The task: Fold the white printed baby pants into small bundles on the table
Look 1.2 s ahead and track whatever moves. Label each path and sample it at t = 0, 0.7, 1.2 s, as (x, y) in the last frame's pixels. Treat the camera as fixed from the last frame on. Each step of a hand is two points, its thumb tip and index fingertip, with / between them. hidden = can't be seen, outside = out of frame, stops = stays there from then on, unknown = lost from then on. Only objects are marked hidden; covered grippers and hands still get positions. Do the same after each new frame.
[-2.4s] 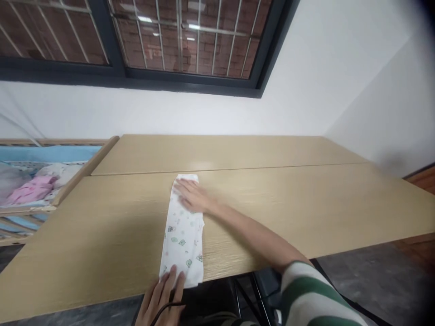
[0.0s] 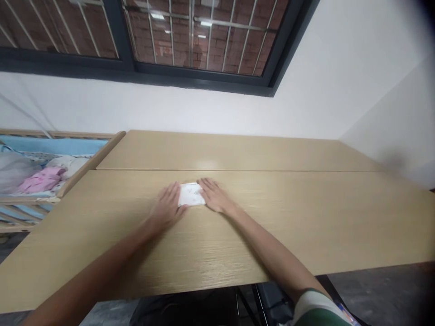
white printed baby pants: (190, 194) (193, 182) (186, 202)
left hand: (187, 204)/(182, 186) (182, 181)/(182, 181) (191, 217)/(182, 199)
right hand: (199, 192)/(198, 181) (197, 181)/(196, 176) (180, 195)/(172, 184)

